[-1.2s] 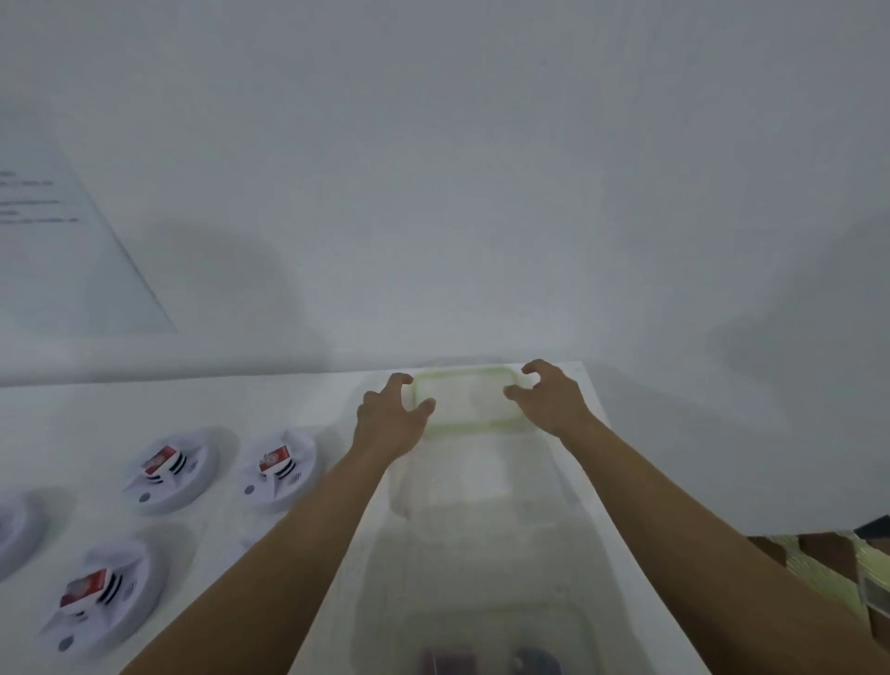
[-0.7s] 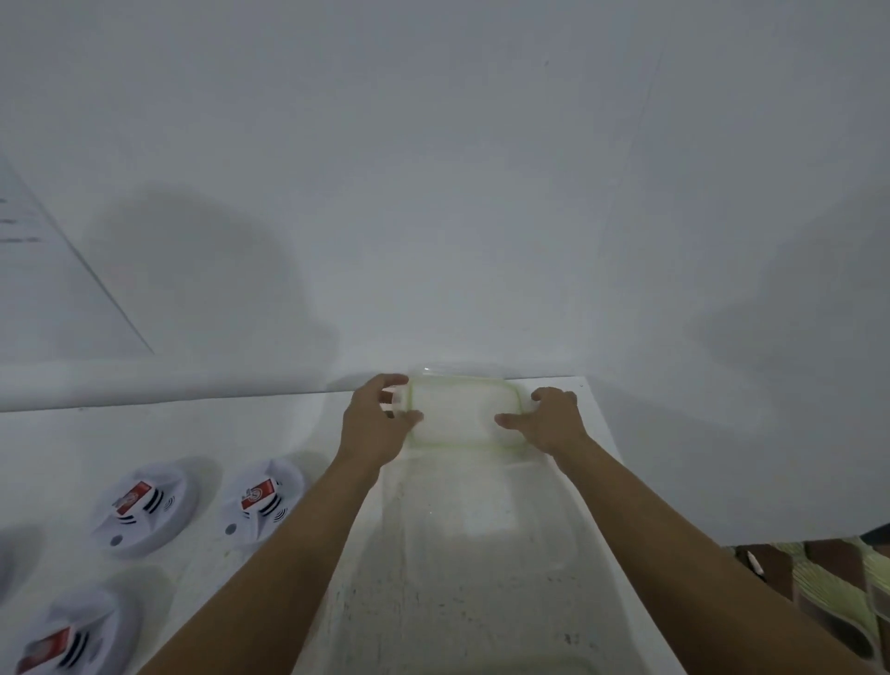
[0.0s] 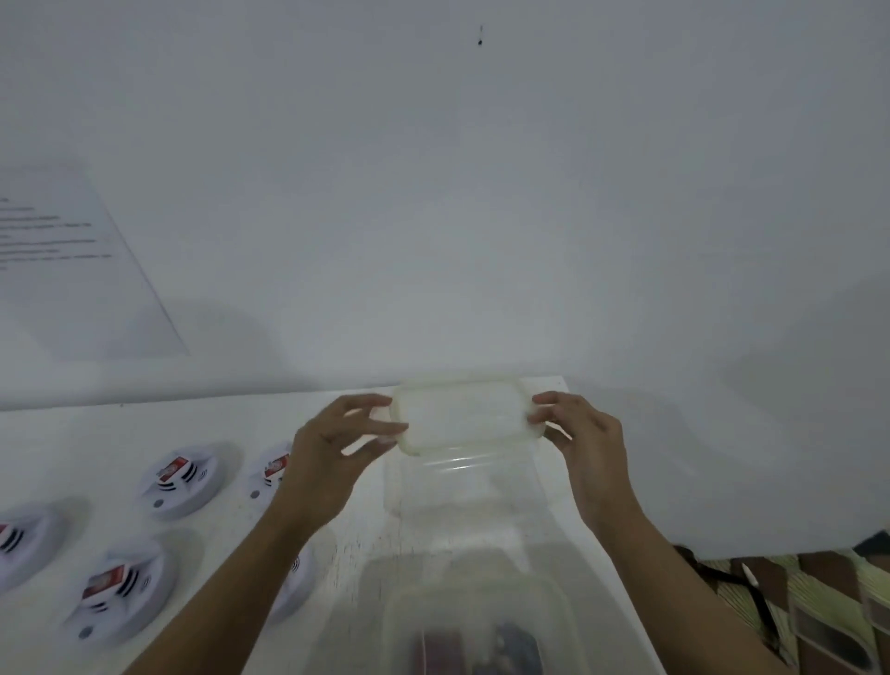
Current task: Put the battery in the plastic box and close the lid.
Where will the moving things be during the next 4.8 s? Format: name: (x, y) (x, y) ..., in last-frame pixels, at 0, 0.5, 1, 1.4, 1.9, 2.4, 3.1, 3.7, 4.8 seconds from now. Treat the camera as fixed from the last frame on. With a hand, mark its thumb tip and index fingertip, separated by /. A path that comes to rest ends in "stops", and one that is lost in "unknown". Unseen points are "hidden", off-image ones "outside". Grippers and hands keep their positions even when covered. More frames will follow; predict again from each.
translucent lid with green rim: (466, 416) (471, 475) (464, 467) (464, 466) (466, 467) (465, 469) (464, 480) stops
left hand: (392, 438)/(403, 422) (367, 506)/(408, 480) (433, 451)/(416, 419) (433, 457)/(421, 429) (436, 467)/(434, 426) (434, 461)/(426, 425) (472, 520)/(440, 437) (464, 537)/(449, 446) (407, 477)/(393, 419)
right hand: (552, 409)/(536, 413) (527, 477)/(531, 438) (492, 450)/(503, 414) (491, 453)/(502, 415) (492, 459)/(499, 414) (492, 463)/(494, 422) (492, 449)/(490, 432) (491, 536)/(481, 434) (511, 470)/(515, 424)

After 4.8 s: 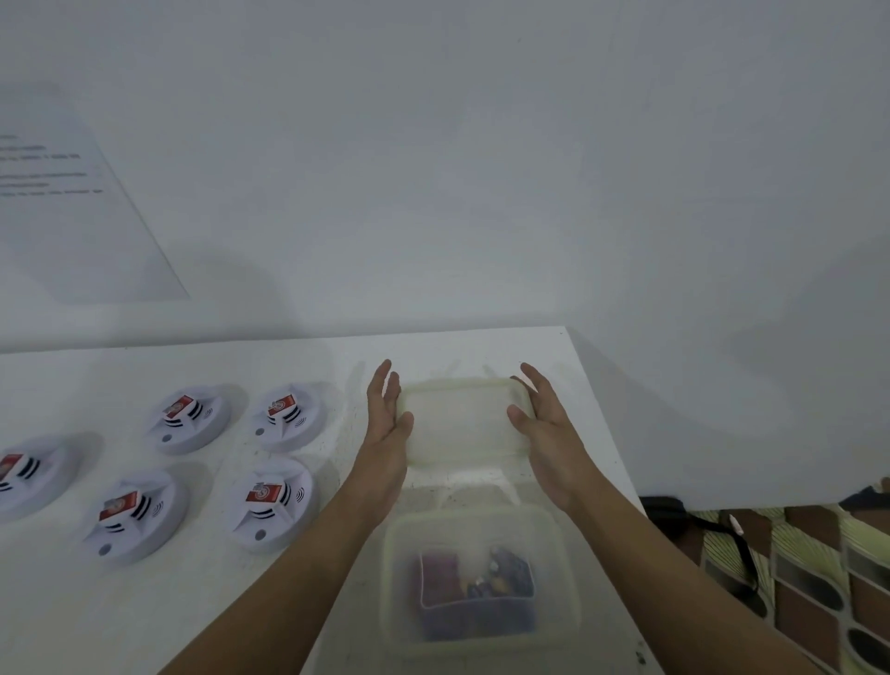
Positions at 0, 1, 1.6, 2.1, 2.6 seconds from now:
translucent lid with green rim: (463, 419) (464, 401) stops
closed plastic box with batteries: (478, 579) (476, 558) (475, 491) (470, 473) (471, 481)
left hand: (408, 416)/(394, 359) (426, 541)/(385, 471) (429, 467)/(394, 413) (427, 447)/(393, 399) (424, 459)/(392, 408)
right hand: (510, 411)/(515, 368) (504, 526)/(554, 448) (496, 454)/(514, 400) (489, 429)/(502, 389) (489, 436)/(502, 395)

